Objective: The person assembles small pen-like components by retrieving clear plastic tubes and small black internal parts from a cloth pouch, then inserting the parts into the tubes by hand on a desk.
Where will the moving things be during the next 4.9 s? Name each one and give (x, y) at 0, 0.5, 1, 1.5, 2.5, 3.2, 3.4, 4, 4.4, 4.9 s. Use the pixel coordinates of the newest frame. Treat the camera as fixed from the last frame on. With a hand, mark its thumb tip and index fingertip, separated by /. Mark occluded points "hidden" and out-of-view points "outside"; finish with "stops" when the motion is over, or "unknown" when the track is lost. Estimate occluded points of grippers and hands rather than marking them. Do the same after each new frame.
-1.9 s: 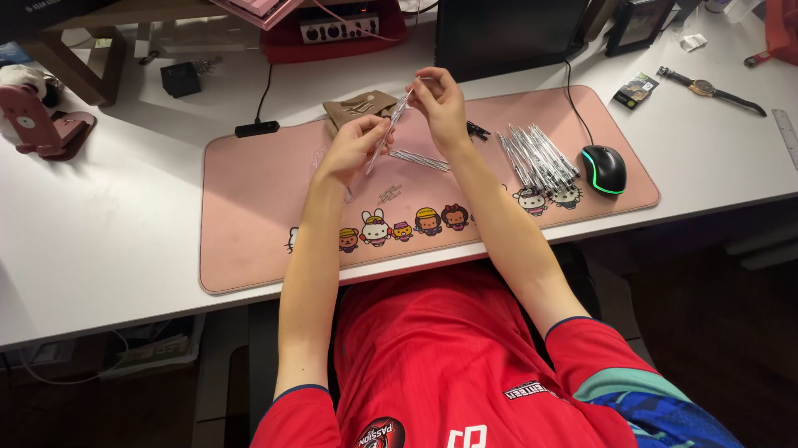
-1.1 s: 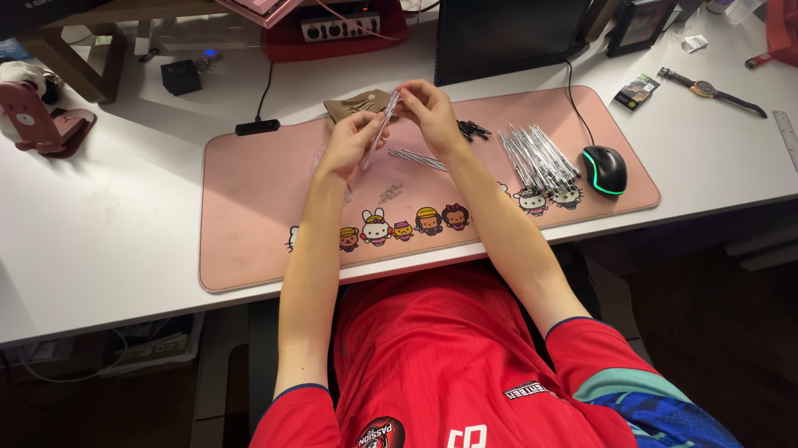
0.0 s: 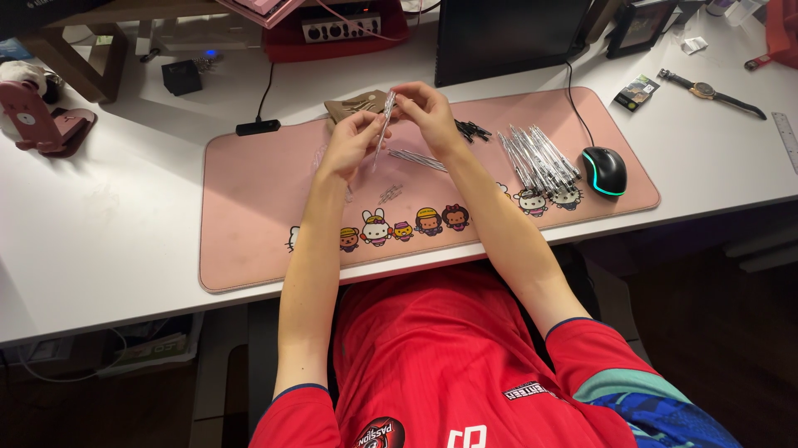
clear pen barrel: (383, 131) (388, 130) (386, 129) (373, 130) (371, 142) (367, 161) (367, 161) (367, 161) (367, 161) hidden
brown cloth pouch: (357, 106) (357, 106) (357, 106) (357, 106) (357, 106) (357, 106) (350, 120) (364, 108) (385, 85) (393, 75)
black pen plunger: hidden hidden hidden hidden (471, 101) (353, 96) (299, 91) (308, 101) (349, 89) (382, 89)
left hand: (383, 118)/(385, 123) (386, 119)/(388, 124) (386, 118)/(387, 119) (371, 133)/(368, 138) (372, 149)/(364, 146) (352, 97)/(363, 101) (300, 92)/(314, 104) (303, 109)/(323, 99) (347, 101)/(342, 91) (384, 95)/(383, 94)
right hand: (396, 97)/(392, 92) (392, 101)/(385, 92) (398, 98)/(389, 89) (454, 90)/(453, 91) (479, 99)/(484, 109) (361, 95)/(365, 95) (352, 102)/(358, 95) (376, 69)/(376, 65) (405, 73)/(406, 64) (396, 83)/(394, 76)

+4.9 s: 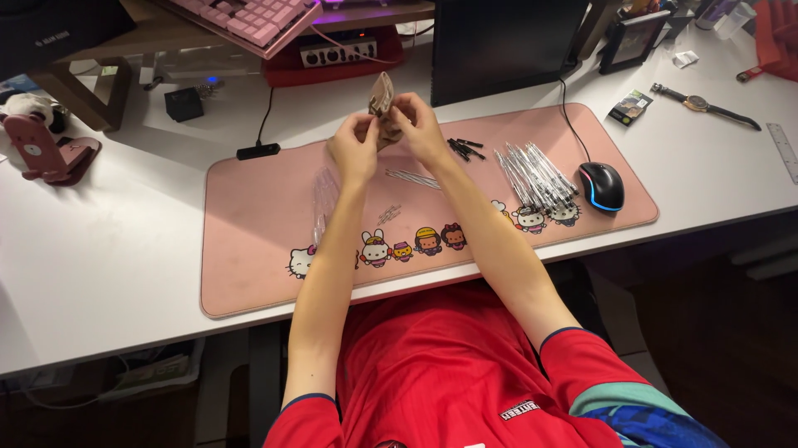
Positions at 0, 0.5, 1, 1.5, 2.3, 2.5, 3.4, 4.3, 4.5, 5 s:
brown cloth pouch: (384, 106) (377, 110) (380, 110) (383, 110) (383, 109) (382, 110) (381, 111) (374, 120) (376, 120) (382, 117)
black pen plunger: (377, 113) (377, 116) (378, 119) (384, 118) (385, 118) (384, 118) (380, 121) (351, 111) (342, 108) (379, 119)
left hand: (378, 119)/(377, 118) (377, 125)/(377, 122) (376, 123)/(376, 127) (385, 121)/(382, 124) (381, 118)/(382, 125) (379, 118)/(385, 132) (375, 118)/(384, 135) (361, 110)/(360, 109) (350, 112)/(350, 110) (382, 123)/(379, 115)
right hand: (389, 108)/(387, 101) (381, 117)/(375, 109) (387, 109)/(379, 109) (392, 103)/(386, 106) (390, 104)/(384, 108) (388, 103)/(382, 108) (387, 106)/(382, 109) (372, 122)/(376, 112) (382, 114)/(384, 107) (384, 113)/(381, 113)

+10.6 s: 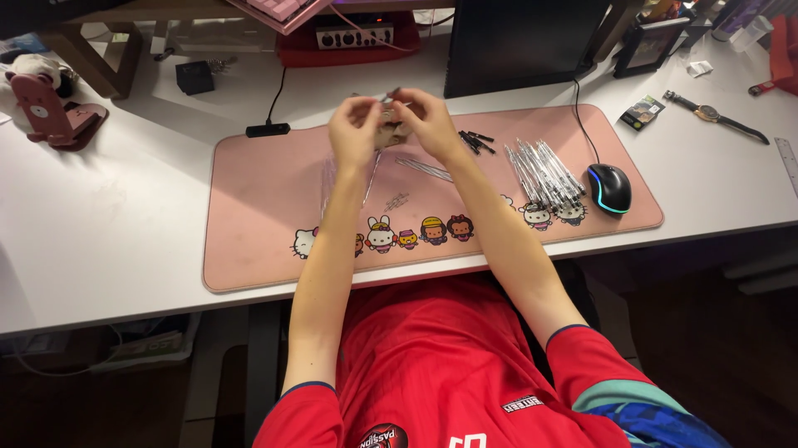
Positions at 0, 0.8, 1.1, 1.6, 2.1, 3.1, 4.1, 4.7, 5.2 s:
clear pen barrel: (372, 179) (380, 152) (379, 174) (397, 150) (394, 151) (406, 156) (398, 151) (417, 128) (416, 118)
black pen plunger: (389, 97) (425, 81) (424, 79) (426, 87) (426, 85) (424, 109) (412, 115) (426, 101) (423, 90)
left hand: (380, 103)/(377, 102) (389, 150)/(376, 143) (381, 147)/(377, 140) (403, 117)/(401, 113) (404, 119)/(403, 116) (418, 135)/(416, 131) (408, 121)/(407, 118) (415, 133)/(417, 130) (413, 130)/(414, 123)
right hand: (392, 105)/(387, 95) (429, 94)/(425, 93) (430, 91)/(430, 89) (443, 83)/(439, 90) (439, 87)/(437, 84) (430, 92)/(432, 87) (412, 103)/(413, 107) (434, 88)/(433, 84) (413, 103)/(424, 79)

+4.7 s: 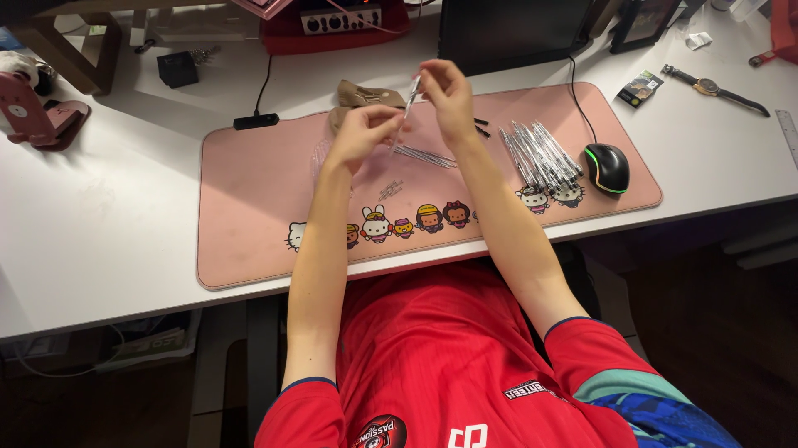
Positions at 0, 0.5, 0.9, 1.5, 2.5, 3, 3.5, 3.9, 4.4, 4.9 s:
clear pen barrel: (405, 115) (403, 104) (405, 100) (391, 85) (371, 99) (367, 92) (376, 112) (390, 117) (397, 78) (395, 78)
black pen plunger: (414, 86) (410, 74) (414, 73) (418, 78) (391, 117) (395, 102) (378, 146) (373, 146) (370, 86) (364, 83)
left hand: (404, 120)/(406, 116) (402, 116)/(403, 109) (403, 117)/(401, 109) (362, 89)/(366, 88) (362, 79)/(376, 86) (346, 77)/(358, 83) (373, 86)/(390, 86) (394, 98)/(404, 102) (354, 76)/(378, 79) (345, 74)/(372, 73)
right hand: (422, 72)/(421, 68) (400, 88)/(411, 62) (405, 85)/(416, 53) (415, 78)/(417, 78) (388, 129)/(371, 98) (398, 115)/(378, 90) (402, 86)/(387, 73) (407, 81)/(399, 89) (434, 64)/(437, 79) (423, 69)/(425, 84)

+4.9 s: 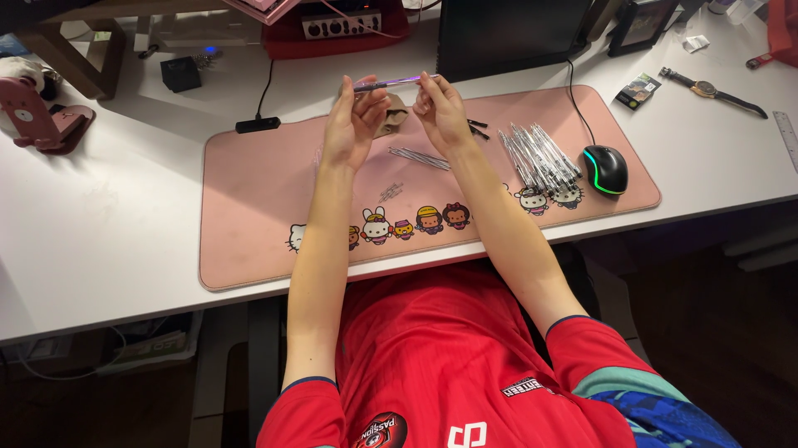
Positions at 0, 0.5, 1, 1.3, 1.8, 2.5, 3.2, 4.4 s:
clear pen barrel: (394, 82) (386, 84) (381, 88) (419, 79) (496, 86) (521, 149) hidden hidden
brown cloth pouch: (390, 116) (390, 116) (390, 116) (390, 116) (390, 116) (390, 116) (347, 114) (404, 91)
black pen plunger: (364, 87) (355, 88) (349, 93) hidden hidden hidden hidden hidden
clear pen barrel: hidden hidden hidden hidden hidden hidden (314, 206) (359, 78)
left hand: (345, 79)/(371, 78) (354, 82)/(371, 79) (368, 87)/(371, 86) (402, 108)/(400, 104) (439, 152)/(444, 154) (326, 142)/(316, 146) (312, 175)/(297, 184) (358, 101)/(356, 91)
right hand: (422, 74)/(424, 88) (415, 77)/(414, 89) (415, 78)/(414, 92) (407, 88)/(406, 86) (492, 96)/(491, 100) (521, 146)/(534, 132) (352, 117)/(362, 105) (399, 90)/(401, 89)

